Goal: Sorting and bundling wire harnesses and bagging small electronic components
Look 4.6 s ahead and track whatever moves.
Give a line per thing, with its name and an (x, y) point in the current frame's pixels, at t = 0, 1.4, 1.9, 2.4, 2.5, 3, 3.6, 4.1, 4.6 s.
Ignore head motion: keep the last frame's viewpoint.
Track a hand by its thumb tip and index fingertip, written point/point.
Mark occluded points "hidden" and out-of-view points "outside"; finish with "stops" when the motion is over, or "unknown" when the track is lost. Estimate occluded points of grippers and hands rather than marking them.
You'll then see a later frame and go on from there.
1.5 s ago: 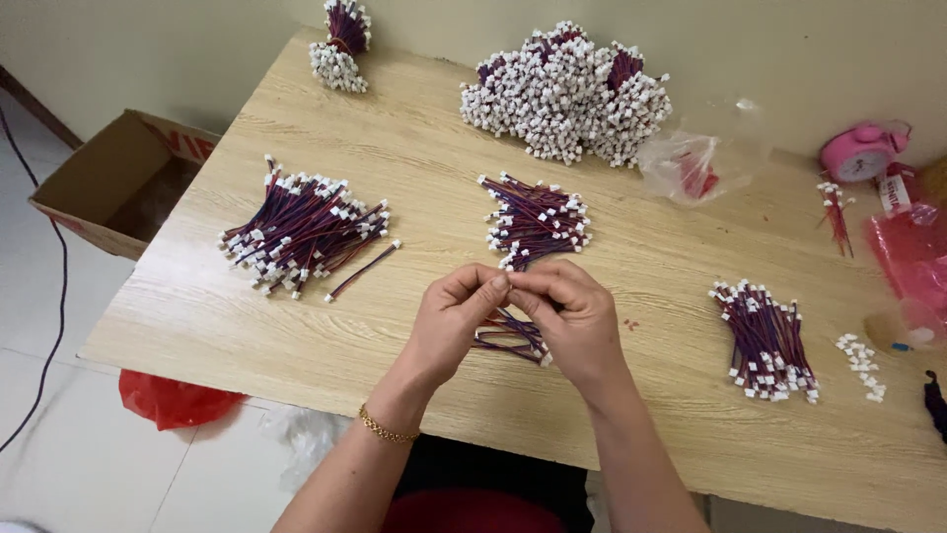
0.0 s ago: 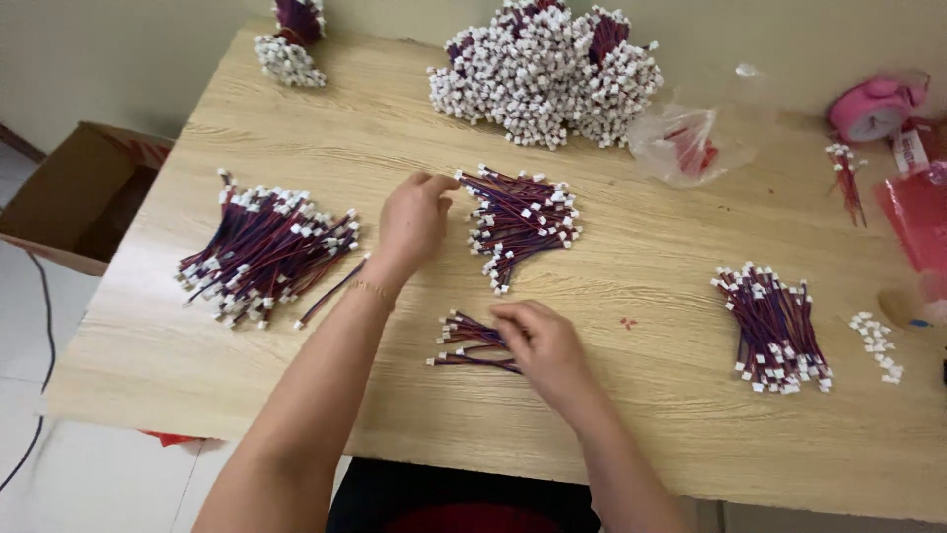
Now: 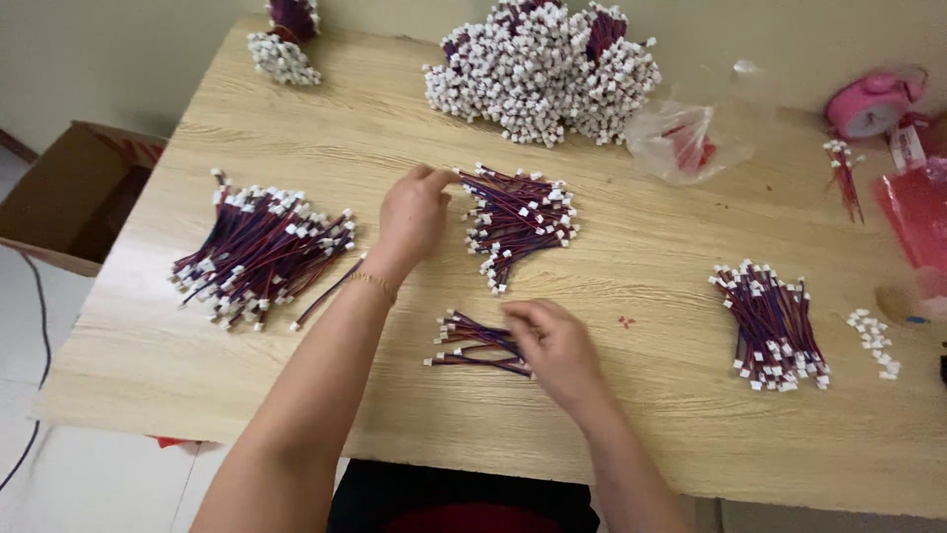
single wire harness with white plugs: hidden (503, 265) (536, 289) (536, 292) (534, 295) (524, 305) (496, 322) (492, 313) (492, 313)
left hand: (447, 196)/(457, 181) (454, 278)/(459, 274) (480, 299)/(483, 286) (486, 306)/(479, 280) (486, 306)/(478, 281) (487, 307)/(482, 274) (459, 312)/(461, 304) (450, 212)/(451, 197) (472, 199)/(474, 196)
right hand: (512, 321)/(500, 308) (648, 314)/(651, 311) (512, 327)/(512, 308) (496, 309)/(491, 304) (493, 311)/(487, 302) (499, 311)/(493, 297) (588, 322)/(590, 303) (622, 313)/(629, 315) (641, 308)/(649, 295)

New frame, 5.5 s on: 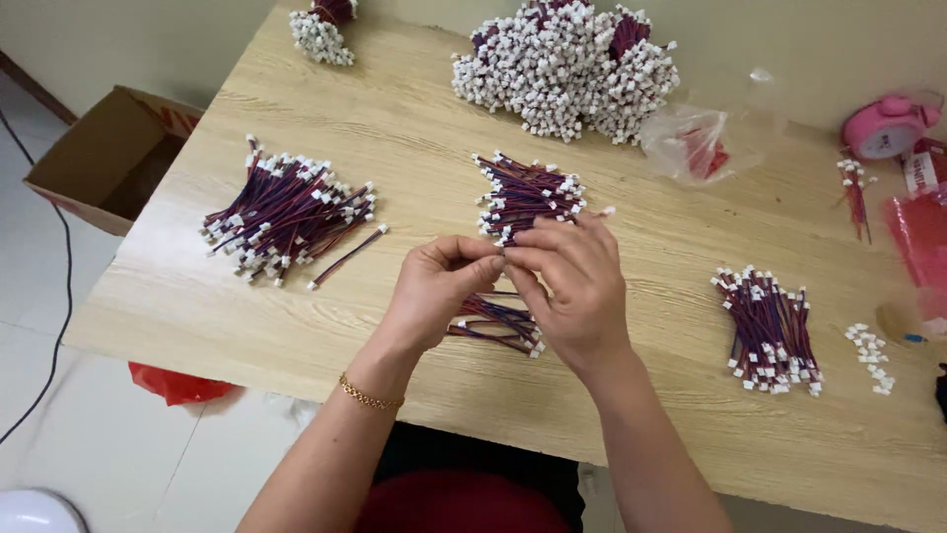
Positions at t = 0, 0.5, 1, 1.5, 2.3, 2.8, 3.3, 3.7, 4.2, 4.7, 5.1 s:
single wire harness with white plugs: (555, 232) (533, 264) (534, 270) (529, 279) (504, 302) (504, 302) (504, 302) (504, 302) hidden hidden hidden
single wire harness with white plugs: hidden hidden hidden hidden hidden hidden (531, 171) (523, 180) (531, 185) (537, 262) (534, 279)
left hand: (504, 263)/(496, 252) (488, 258)/(484, 241) (497, 261)/(494, 245) (492, 265)/(490, 242) (464, 248)/(461, 237) (489, 174)/(493, 160) (489, 165)/(494, 152) (482, 181)/(482, 169) (484, 191)/(489, 179) (501, 258)/(495, 237) (501, 270)/(496, 243)
right hand: (507, 260)/(509, 254) (502, 267)/(498, 258) (501, 274)/(503, 258) (503, 280)/(502, 266) (622, 312)/(638, 305) (645, 301)/(647, 301) (655, 306)/(658, 298) (657, 308)/(661, 300) (599, 265)/(608, 255) (505, 262)/(509, 253) (502, 276)/(512, 265)

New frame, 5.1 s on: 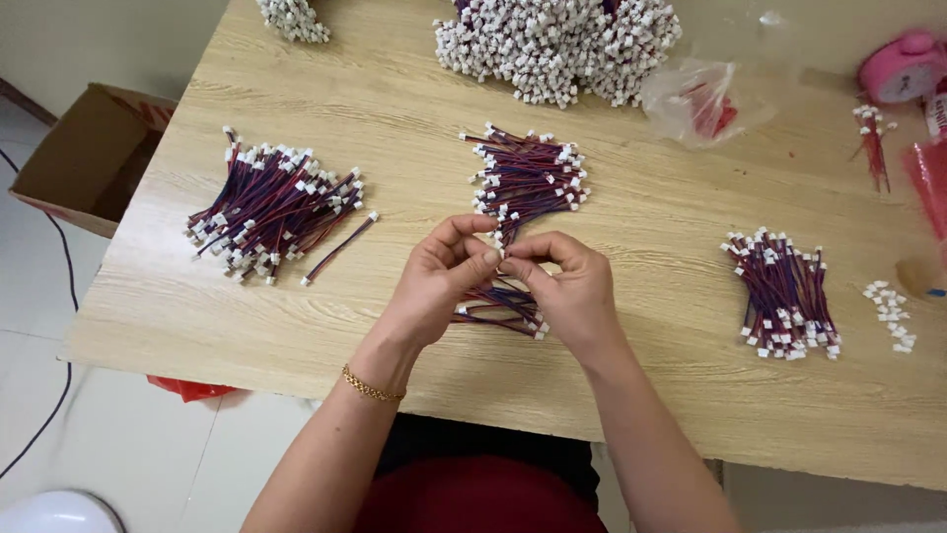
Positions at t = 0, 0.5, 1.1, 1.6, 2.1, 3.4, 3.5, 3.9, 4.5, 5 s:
thick bunch of purple wire harnesses: (781, 293) (781, 293) (781, 293) (781, 293) (781, 293) (766, 274) (778, 267) (766, 269) (756, 265) (725, 267)
small bunch of purple wire harnesses: (499, 308) (499, 308) (487, 298) (509, 314) (733, 270) hidden hidden hidden hidden hidden
left hand: (500, 255)/(494, 225) (491, 266)/(486, 229) (452, 275)/(453, 256) (434, 278)/(432, 261) (438, 287)/(440, 275) (441, 291)/(444, 281) (440, 293)/(442, 280) (441, 290)/(444, 279) (450, 291)/(452, 269) (779, 327)/(763, 193)
right hand: (502, 261)/(511, 249) (507, 269)/(504, 257) (480, 307)/(489, 260) (511, 317)/(522, 307) (739, 271)/(747, 270) (773, 274)/(773, 256) (778, 262)/(800, 241) (732, 264)/(833, 239) (767, 276)/(777, 267) (720, 246)/(724, 232)

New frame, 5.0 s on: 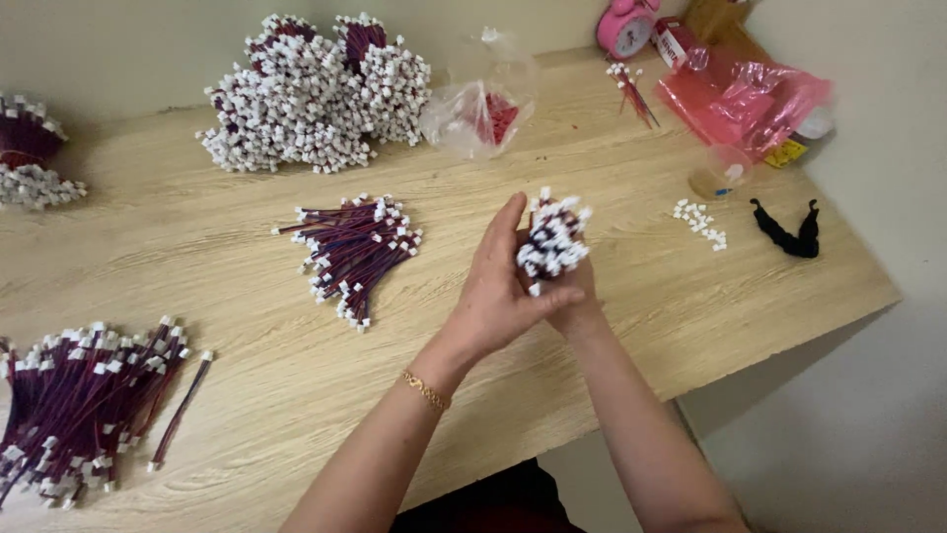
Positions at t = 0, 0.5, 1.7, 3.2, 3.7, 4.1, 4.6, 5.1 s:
clear plastic bag of red clips: (481, 110) (481, 110) (481, 110) (481, 110) (481, 110) (466, 122) (468, 166) (462, 207)
fan-shaped bunch of purple wire harnesses: (354, 249) (354, 249) (354, 249) (538, 168) (610, 126) (612, 137) stops
thick bunch of purple wire harnesses: (552, 249) (528, 252) (648, 247) stops
left hand: (580, 302)/(517, 196) (577, 304)/(503, 204) (286, 435)/(257, 404) unknown
right hand: (528, 240)/(528, 226) (541, 227)/(516, 222) (438, 296)/(416, 196) (534, 188)/(532, 175) (593, 135)/(622, 94) (473, 101)/(470, 88) (445, 187)/(459, 148) (536, 198)/(531, 175)

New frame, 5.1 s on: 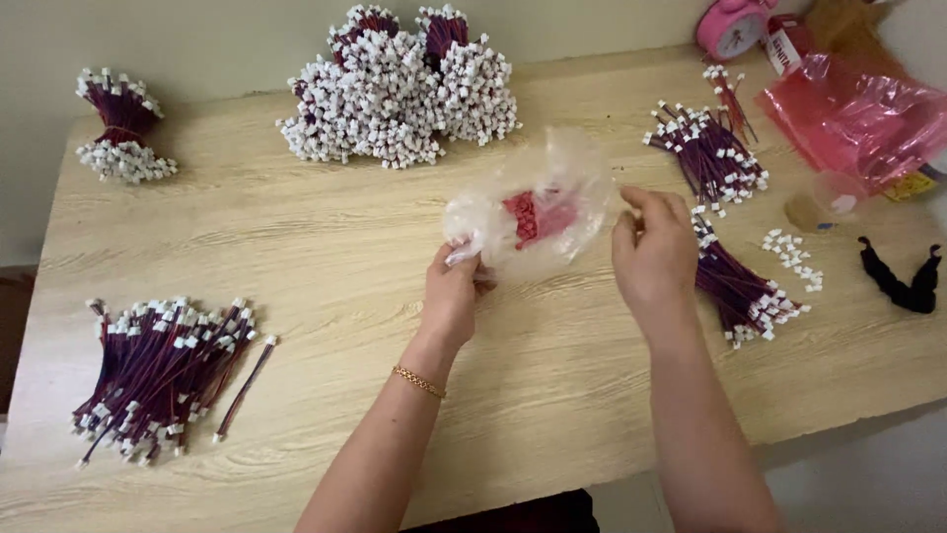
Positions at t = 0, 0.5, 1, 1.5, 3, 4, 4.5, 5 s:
clear plastic bag of red clips: (533, 215) (531, 240) (545, 202) (552, 198) (419, 196) (484, 263) (470, 255) (484, 249)
left hand: (478, 248)/(474, 241) (489, 279)/(481, 264) (532, 227)/(512, 233) (547, 238)/(555, 230) (395, 242)/(380, 208) (407, 225)/(407, 206) (437, 207)/(446, 219) (474, 207)/(450, 200)
right hand: (619, 223)/(617, 197) (568, 214)/(584, 200) (531, 206)/(538, 193) (563, 197)/(564, 193) (495, 226)/(490, 213) (517, 233)/(523, 209) (501, 220)/(517, 199) (549, 189)/(518, 201)

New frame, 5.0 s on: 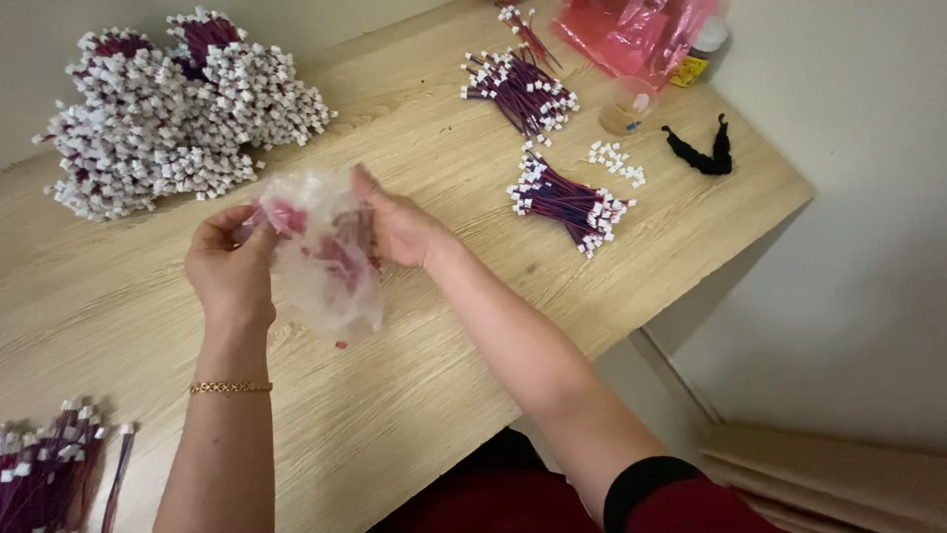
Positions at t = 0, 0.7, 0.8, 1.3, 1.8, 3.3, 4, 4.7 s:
clear plastic bag of red clips: (323, 249) (331, 252) (328, 257) (298, 260) (318, 258) (311, 251) (291, 258) (285, 248)
left hand: (282, 212)/(255, 213) (254, 237)/(221, 225) (256, 240)/(221, 224) (229, 258)/(187, 219) (239, 231)/(245, 222) (251, 231)/(250, 229) (267, 247)/(260, 254) (243, 255)/(248, 261)
right hand: (350, 170)/(333, 191) (354, 199)/(352, 198) (353, 192)/(345, 196) (329, 228)/(320, 196) (314, 204)/(296, 180) (304, 186)/(310, 199) (285, 192)/(294, 195) (291, 241)/(302, 234)

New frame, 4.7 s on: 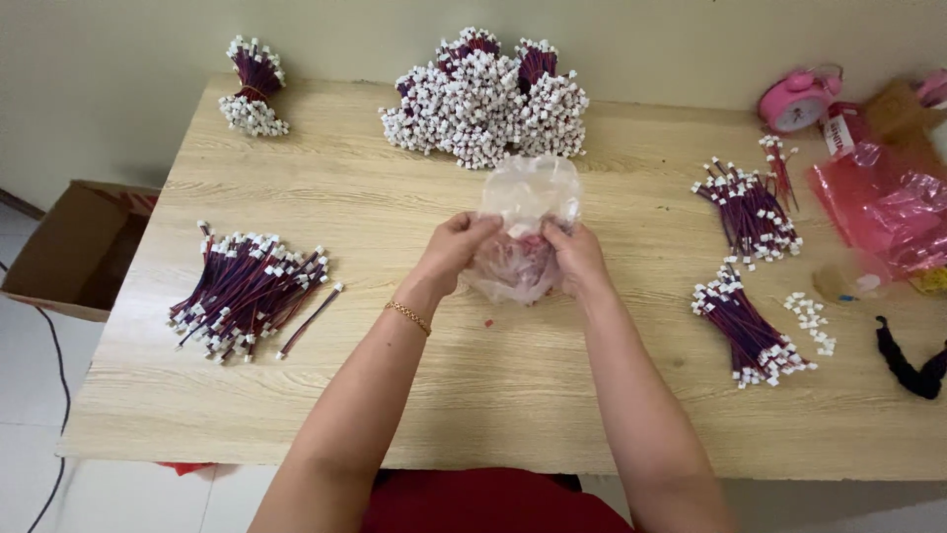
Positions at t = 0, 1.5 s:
clear plastic bag of red clips: (525, 228) (498, 230)
left hand: (508, 219)/(499, 223) (479, 216)/(478, 217)
right hand: (530, 225)/(535, 225) (509, 229)/(520, 221)

